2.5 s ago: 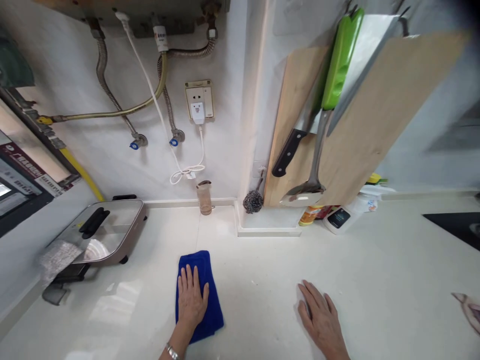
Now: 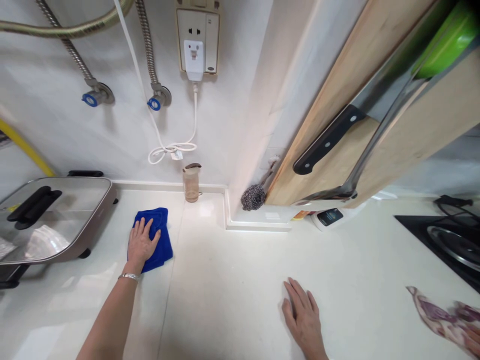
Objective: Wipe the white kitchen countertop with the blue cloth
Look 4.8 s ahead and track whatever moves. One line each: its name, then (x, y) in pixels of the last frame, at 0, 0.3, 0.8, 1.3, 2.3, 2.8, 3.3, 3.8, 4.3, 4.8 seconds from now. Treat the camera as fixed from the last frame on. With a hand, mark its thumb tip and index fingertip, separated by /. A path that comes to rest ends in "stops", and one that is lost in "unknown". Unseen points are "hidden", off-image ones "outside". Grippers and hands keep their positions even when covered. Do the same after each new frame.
blue cloth: (151, 239) (144, 246) (140, 269) (141, 291) (145, 299) (164, 316) (181, 298) (186, 274) (186, 252) (183, 238)
left hand: (158, 230)/(150, 220) (151, 238)/(135, 228) (148, 259)/(130, 248) (150, 280)/(133, 265) (154, 287)/(138, 272) (174, 303)/(161, 282) (190, 286)/(178, 266) (195, 264)/(186, 246) (194, 243)/(184, 229) (191, 231)/(182, 219)

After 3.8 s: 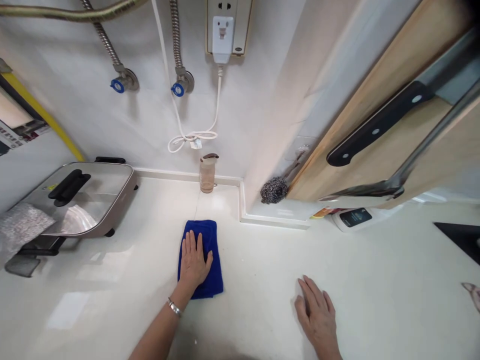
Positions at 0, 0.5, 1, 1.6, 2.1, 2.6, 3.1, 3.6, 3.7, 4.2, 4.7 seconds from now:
blue cloth: (200, 259) (201, 239) (198, 225) (181, 219) (160, 222) (145, 235) (136, 256) (140, 278) (141, 282) (150, 296) (161, 305)
left hand: (209, 251)/(200, 233) (208, 231)/(199, 217) (205, 219)/(197, 208) (188, 213)/(182, 202) (166, 215)/(158, 206) (151, 226)/(141, 218) (143, 247)/(129, 238) (148, 269)/(132, 256) (150, 273)/(134, 259) (159, 291)/(144, 271) (169, 302)/(157, 278)

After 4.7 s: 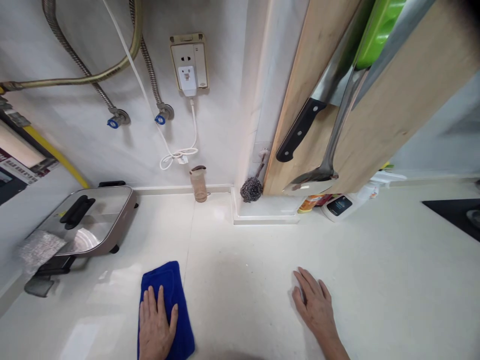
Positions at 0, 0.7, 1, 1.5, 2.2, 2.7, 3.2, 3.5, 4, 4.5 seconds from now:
blue cloth: (166, 312) (187, 312) (193, 305) (199, 282) (197, 254) (188, 239) (174, 232) (159, 238) (136, 265) (142, 311)
left hand: (173, 308)/(160, 287) (194, 299)/(184, 279) (201, 293)/(190, 272) (206, 272)/(197, 254) (203, 246)/(194, 233) (195, 232)/(187, 222) (179, 226)/(173, 217) (164, 230)/(158, 222) (142, 257)/(133, 247) (150, 298)/(134, 285)

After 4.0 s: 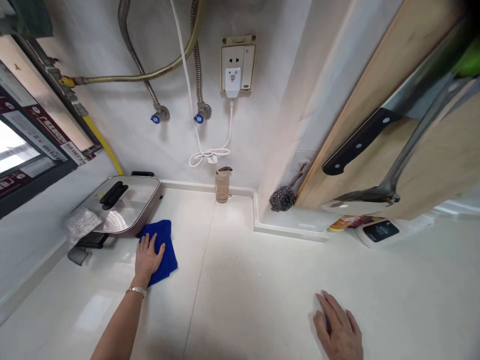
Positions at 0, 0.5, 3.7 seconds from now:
blue cloth: (157, 251) (159, 295) (83, 304)
left hand: (163, 245)/(155, 234) (167, 285)/(153, 269) (96, 290)/(72, 291)

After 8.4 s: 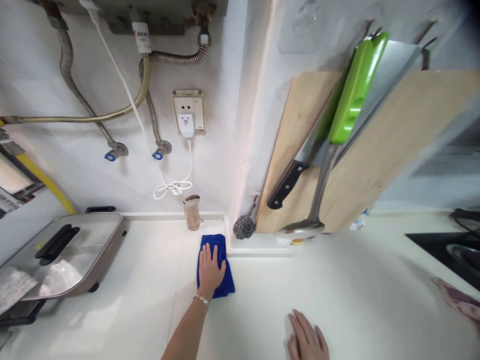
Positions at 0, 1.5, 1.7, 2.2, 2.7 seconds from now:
blue cloth: (215, 266) (282, 308) (286, 296) (295, 281) (276, 305)
left hand: (221, 261)/(216, 246) (298, 315)/(296, 287) (305, 306)/(303, 279) (309, 291)/(312, 269) (284, 305)/(289, 285)

